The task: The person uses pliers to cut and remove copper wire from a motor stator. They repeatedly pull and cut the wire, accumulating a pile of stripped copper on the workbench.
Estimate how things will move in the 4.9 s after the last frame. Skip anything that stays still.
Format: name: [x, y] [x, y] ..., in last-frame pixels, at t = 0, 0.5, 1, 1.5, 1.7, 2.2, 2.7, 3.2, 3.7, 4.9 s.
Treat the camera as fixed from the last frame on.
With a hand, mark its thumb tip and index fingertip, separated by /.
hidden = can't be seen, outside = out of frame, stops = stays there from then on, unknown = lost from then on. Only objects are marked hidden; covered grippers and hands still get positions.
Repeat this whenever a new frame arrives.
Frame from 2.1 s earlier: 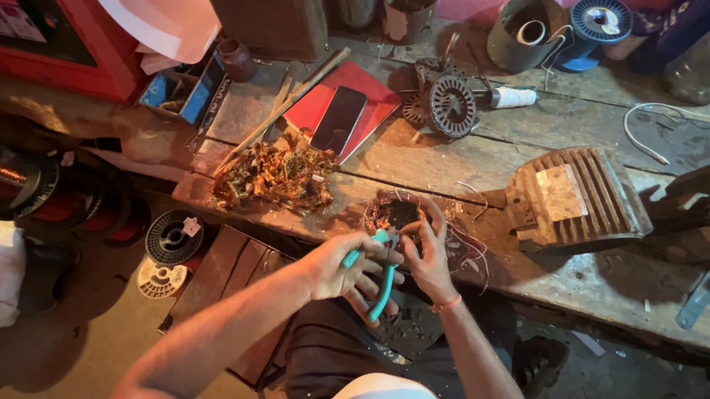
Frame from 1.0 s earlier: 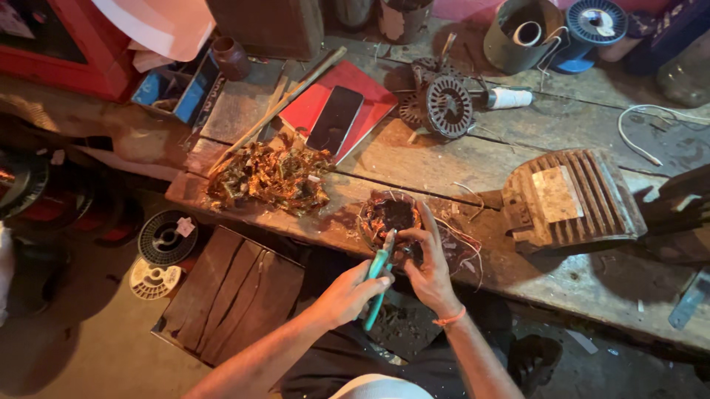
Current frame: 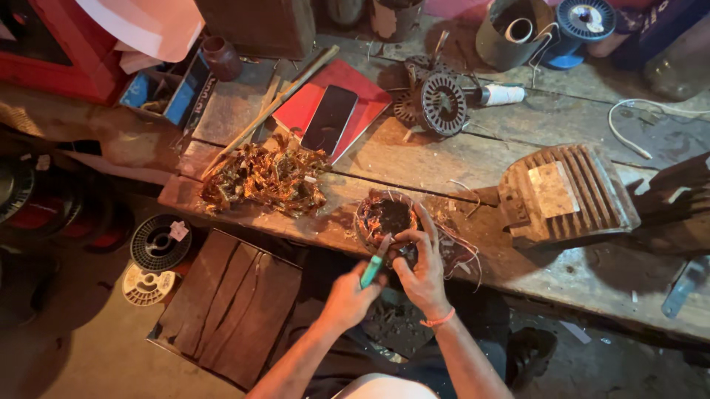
teal-handled cutting pliers: [373, 267] [373, 266] [373, 267] [337, 250] [360, 275] [373, 286] [371, 283] [372, 280] [369, 269] [372, 284]
left hand: [383, 281]/[377, 277] [390, 276]/[391, 272] [387, 271]/[383, 274] [339, 252]/[351, 252] [370, 298]/[376, 277] [376, 301]/[391, 287] [375, 291]/[393, 283] [384, 278]/[392, 279] [377, 272]/[367, 273] [383, 303]/[384, 287]
right hand: [399, 257]/[400, 236] [393, 243]/[395, 232] [395, 240]/[396, 235] [385, 247]/[393, 240] [401, 233]/[406, 226] [397, 252]/[394, 241] [395, 251]/[394, 238] [399, 252]/[394, 236] [396, 250]/[395, 236] [401, 239]/[399, 219]

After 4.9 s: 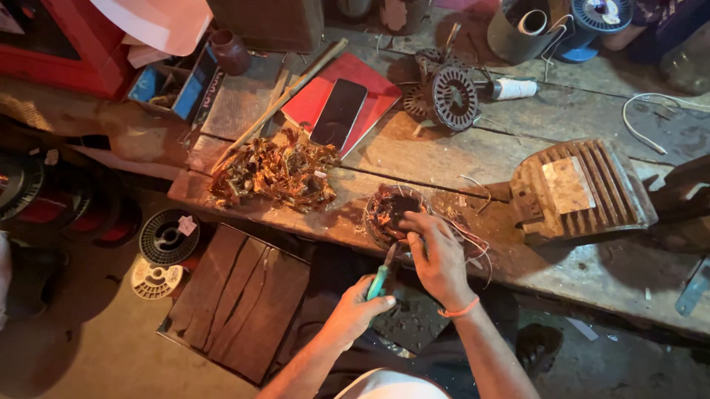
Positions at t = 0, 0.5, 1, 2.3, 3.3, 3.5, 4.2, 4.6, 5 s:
left hand: [391, 299]/[392, 282] [392, 289]/[393, 279] [392, 276]/[387, 281] [389, 286]/[389, 287] [384, 281]/[368, 273] [393, 278]/[393, 279] [389, 278]/[382, 281] [391, 279]/[389, 282] [394, 273]/[392, 281]
right hand: [410, 234]/[409, 214] [406, 255]/[403, 234] [407, 253]/[403, 235] [400, 261]/[399, 239] [403, 256]/[400, 230] [403, 254]/[400, 229] [399, 240]/[398, 230] stops

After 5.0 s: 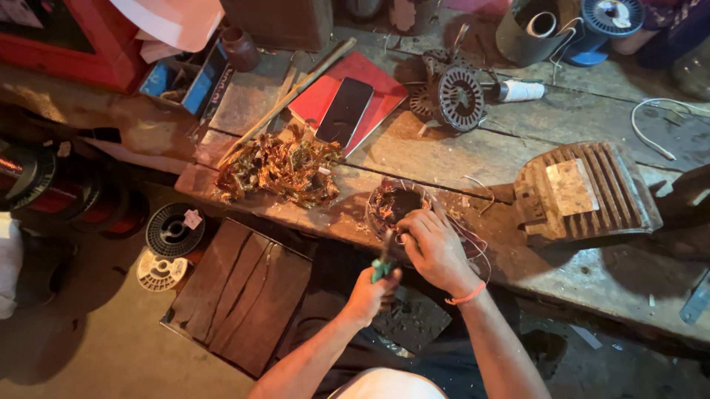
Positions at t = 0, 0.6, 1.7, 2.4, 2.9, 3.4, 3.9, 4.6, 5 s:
teal-handled cutting pliers: [384, 265] [345, 256] [384, 279] [381, 261] [371, 263] [374, 282] [373, 292] [382, 309] [385, 307]
left hand: [396, 271]/[394, 278] [358, 266]/[341, 254] [398, 270]/[396, 277] [393, 270]/[390, 280] [373, 252]/[384, 267] [386, 284]/[390, 283] [385, 289]/[390, 291] [395, 311]/[400, 314] [398, 311]/[400, 316]
right hand: [404, 238]/[401, 227] [401, 237]/[404, 227] [413, 255]/[405, 232] [408, 250]/[405, 230] [404, 251]/[403, 232] [395, 244]/[400, 228] [405, 213]/[416, 213] [421, 220]/[432, 217] [425, 207]/[415, 202]

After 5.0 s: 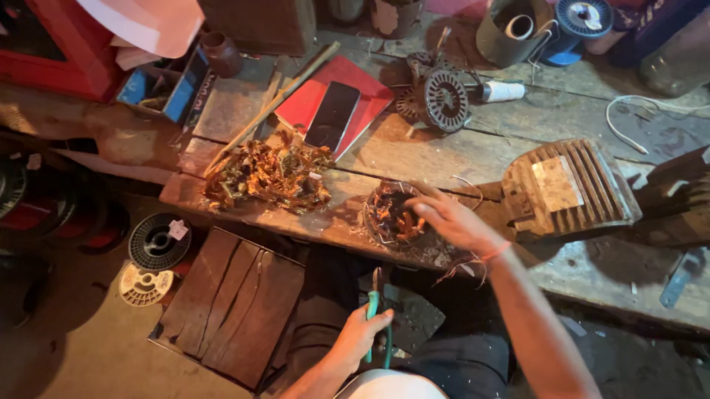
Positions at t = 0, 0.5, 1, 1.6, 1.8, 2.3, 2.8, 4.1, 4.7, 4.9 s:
teal-handled cutting pliers: [376, 309] [374, 309] [376, 309] [372, 310] [370, 310] [388, 317] [403, 287] [359, 279] [376, 297] [375, 294]
left hand: [390, 313]/[391, 317] [388, 313]/[393, 314] [389, 313]/[390, 315] [388, 313]/[389, 316] [383, 310]/[385, 314] [384, 311]/[416, 317] [397, 276]/[427, 285] [370, 282]/[371, 287] [386, 293]/[389, 303] [386, 290]/[387, 301]
right hand: [415, 209]/[404, 204] [412, 228]/[411, 211] [409, 229]/[410, 214] [397, 236]/[405, 234] [398, 223]/[404, 222] [416, 264]/[409, 233] [409, 251]/[409, 226] [402, 256]/[408, 227] [404, 236]/[406, 230] [399, 231]/[408, 227]

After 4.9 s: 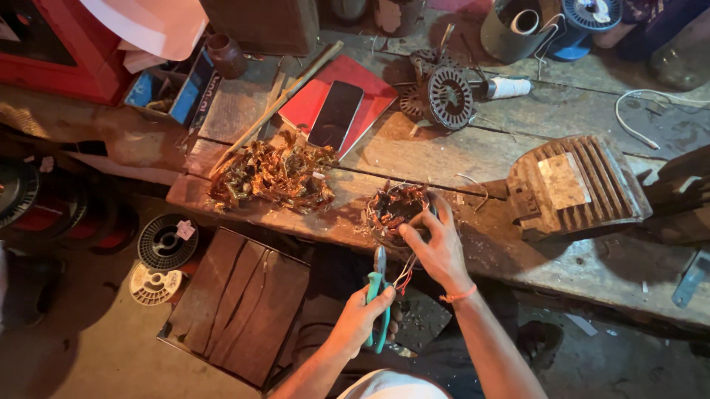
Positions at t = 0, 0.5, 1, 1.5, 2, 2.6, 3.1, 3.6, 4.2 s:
teal-handled cutting pliers: [378, 293] [375, 290] [365, 277] [359, 269] [356, 276] [347, 256] [354, 248] [346, 275] [343, 247]
left hand: [390, 289]/[391, 299] [390, 291]/[388, 296] [376, 286]/[353, 285] [369, 292]/[361, 268] [365, 292]/[359, 270] [353, 277]/[352, 252] [352, 261]/[352, 252] [360, 286]/[361, 276] [344, 270]/[344, 249]
right hand: [402, 229]/[412, 226] [394, 232]/[404, 227] [397, 224]/[408, 224] [394, 234]/[405, 222] [381, 235]/[385, 230] [390, 232]/[390, 223] [404, 211]/[402, 206] [402, 211]/[401, 206] [403, 236]/[406, 216]

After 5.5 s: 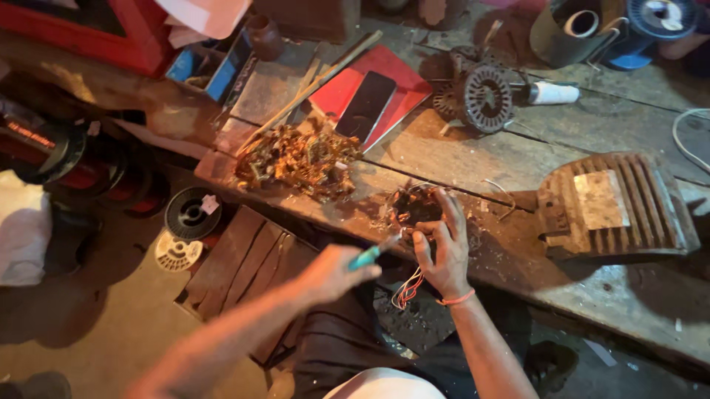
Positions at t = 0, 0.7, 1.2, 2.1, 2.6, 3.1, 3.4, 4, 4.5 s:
teal-handled cutting pliers: [367, 257] [364, 270] [383, 289] [378, 322] [375, 317] [365, 277] [367, 264] [360, 257] [373, 222]
left hand: [381, 273]/[358, 275] [373, 287]/[369, 268] [394, 301]/[381, 291] [384, 338]/[392, 338] [360, 295]/[377, 299] [351, 250]/[384, 259] [364, 238]/[386, 218] [357, 240]/[375, 219] [365, 219]/[357, 173]
right hand: [418, 231]/[420, 225] [416, 233]/[418, 226] [417, 232]/[420, 225] [463, 294]/[466, 288] [425, 308]/[420, 297] [395, 307]/[398, 298] [402, 298]/[398, 290] [442, 227]/[443, 223] [454, 256]/[461, 250]

